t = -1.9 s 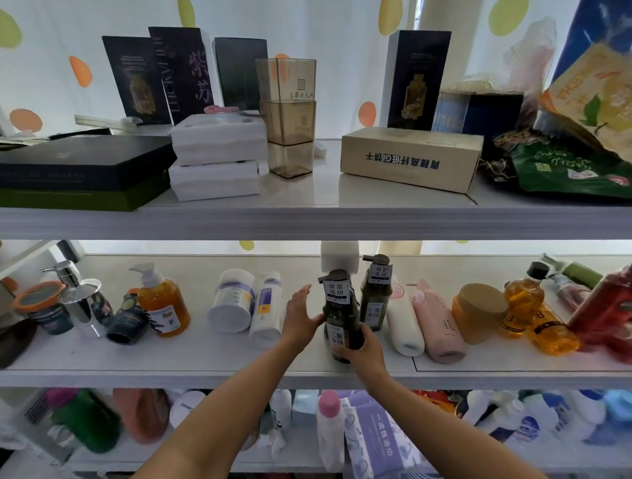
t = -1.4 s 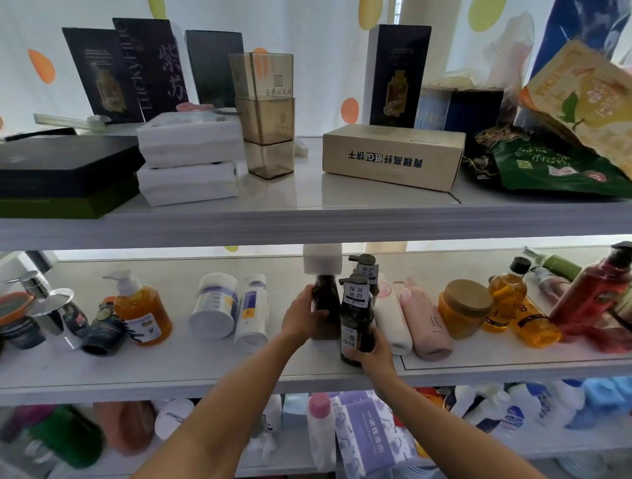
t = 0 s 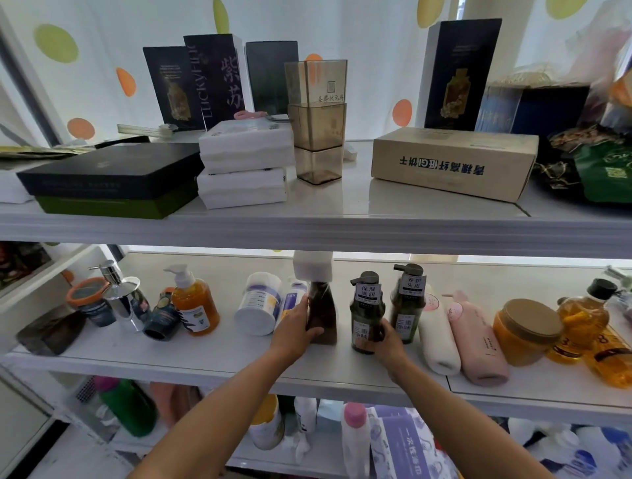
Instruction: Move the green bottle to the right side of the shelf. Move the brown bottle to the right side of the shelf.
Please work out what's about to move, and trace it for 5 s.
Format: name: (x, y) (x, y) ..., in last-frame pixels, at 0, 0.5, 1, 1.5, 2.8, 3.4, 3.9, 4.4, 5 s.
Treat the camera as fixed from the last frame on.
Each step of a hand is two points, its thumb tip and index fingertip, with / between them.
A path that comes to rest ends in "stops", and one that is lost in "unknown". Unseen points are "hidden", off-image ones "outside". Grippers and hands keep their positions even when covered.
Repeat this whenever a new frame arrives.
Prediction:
brown spray bottle with wrapped nozzle: (51, 332) (51, 332) (51, 332) (51, 332) (51, 332) (61, 304) (64, 313) (63, 310) (39, 307)
left hand: (323, 327)/(309, 294) (311, 337)/(296, 301) (258, 375)/(240, 317) (184, 386)/(161, 326) (86, 377)/(84, 323) (59, 330)/(29, 305) (57, 332)/(34, 324) (54, 331)/(33, 325) (26, 320)/outside
right hand: (357, 344)/(365, 323) (356, 343)/(368, 322) (308, 376)/(352, 345) (193, 384)/(225, 320) (77, 370)/(113, 311) (74, 354)/(105, 308) (47, 352)/(93, 328) (50, 345)/(80, 335) (16, 362)/(54, 318)

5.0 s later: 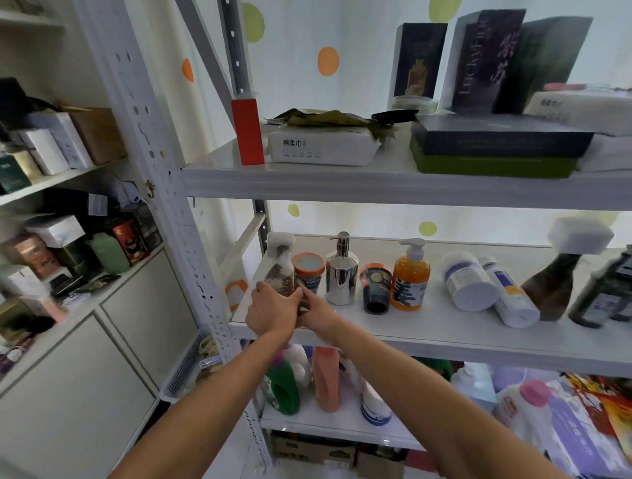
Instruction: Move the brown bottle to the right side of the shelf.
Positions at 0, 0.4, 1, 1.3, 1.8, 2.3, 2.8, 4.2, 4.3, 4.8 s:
brown spray bottle with wrapped nozzle: (280, 277) (311, 294) (470, 315) (509, 312) (527, 300) (541, 301) (537, 299) (532, 300) (530, 300) (518, 300)
white jar with blue label: (468, 281) (468, 281) (468, 281) (468, 281) (468, 281) (468, 281) (456, 272) (442, 279) stops
white bottle with blue and orange label: (510, 294) (510, 294) (510, 294) (510, 294) (510, 294) (510, 294) (496, 277) (487, 279) stops
left hand: (300, 286)/(266, 290) (341, 308)/(300, 316) (509, 356)/(448, 326) (551, 363)/(490, 319) (517, 339)/(491, 288) (510, 315)/(510, 272) (506, 312)/(507, 278) (515, 325)/(505, 281) (515, 324)/(508, 280) (510, 318)/(517, 283)
right hand: (287, 326)/(294, 287) (339, 314)/(326, 311) (481, 346)/(472, 332) (519, 341)/(508, 327) (539, 318)/(530, 309) (558, 309)/(546, 308) (555, 305)/(544, 307) (541, 306)/(535, 306) (541, 304)/(534, 304) (528, 306)/(519, 312)

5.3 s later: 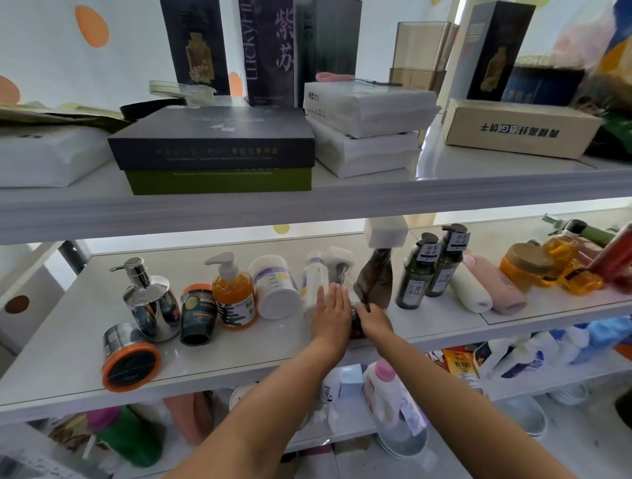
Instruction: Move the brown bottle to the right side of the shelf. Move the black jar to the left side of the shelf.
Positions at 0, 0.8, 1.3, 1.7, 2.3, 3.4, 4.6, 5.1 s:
black jar with orange lid: (129, 358) (129, 358) (129, 358) (81, 349) (98, 328) (93, 359) (148, 366) (121, 363)
chrome soap dispenser: (152, 304) (152, 304) (152, 304) (152, 304) (152, 304) (152, 304) (148, 292) (92, 299)
left hand: (342, 314)/(344, 282) (239, 405)/(204, 341) (132, 393)/(87, 339) (74, 380)/(55, 322) (64, 335)/(79, 302) (102, 362)/(86, 376) (170, 303)/(142, 286) (115, 300)/(88, 289)
right hand: (358, 301)/(362, 308) (235, 405)/(249, 331) (121, 408)/(152, 332) (62, 390)/(95, 322) (102, 340)/(114, 333) (85, 355)/(107, 357) (139, 365)/(177, 352) (117, 359)/(155, 354)

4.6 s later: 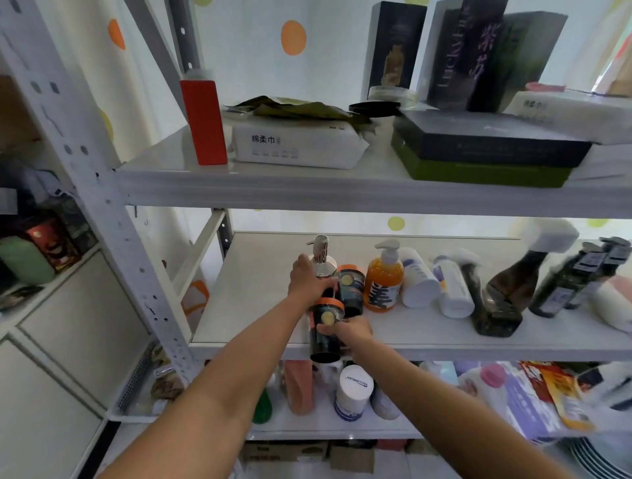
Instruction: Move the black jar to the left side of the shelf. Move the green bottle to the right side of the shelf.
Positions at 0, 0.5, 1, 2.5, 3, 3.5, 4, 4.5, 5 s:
black jar with orange lid: (326, 329) (304, 322) (304, 297) (366, 316) hidden hidden hidden hidden hidden
chrome soap dispenser: (322, 267) (275, 266) (273, 280) (336, 297) hidden hidden hidden hidden hidden
left hand: (340, 278)/(311, 261) (290, 270)/(265, 258) (288, 281)/(268, 265) (583, 354)/(564, 282) outside outside outside outside outside
right hand: (317, 327)/(338, 322) (297, 319)/(319, 321) (297, 293)/(316, 298) (575, 364)/(607, 310) outside outside outside outside outside

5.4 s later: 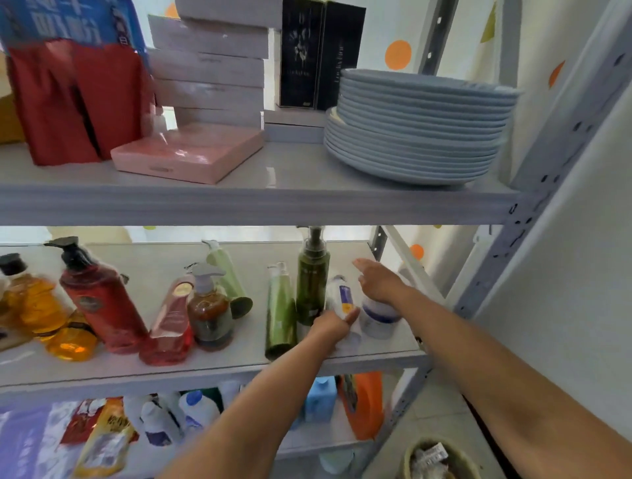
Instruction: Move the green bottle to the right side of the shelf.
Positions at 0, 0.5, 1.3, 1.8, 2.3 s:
green translucent pump bottle: (280, 313) (280, 313) (280, 313) (280, 313) (269, 300)
left hand: (359, 309)/(336, 320) (353, 314)/(343, 313) (357, 321)/(339, 306) (355, 323)/(339, 308) (300, 316)/(265, 298)
right hand: (361, 276)/(354, 258) (339, 262)/(346, 249) (355, 278)/(353, 265) (354, 279)/(356, 252) (298, 218)/(310, 223)

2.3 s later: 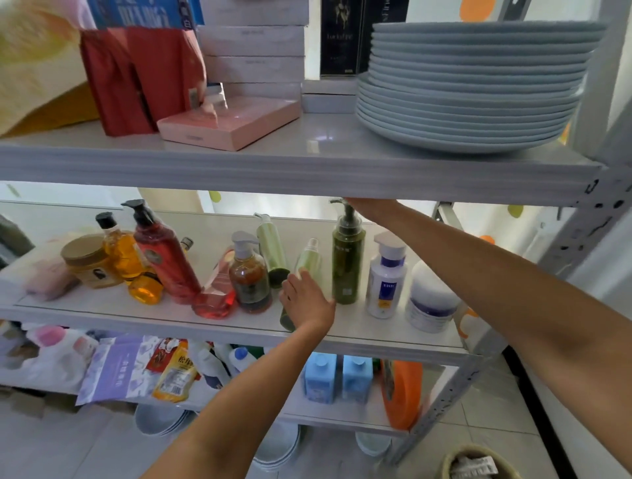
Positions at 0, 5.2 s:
green translucent pump bottle: (304, 274) (309, 250)
left hand: (332, 293)/(301, 271) (326, 279)/(300, 260)
right hand: (333, 193)/(343, 198) (299, 214)/(313, 209)

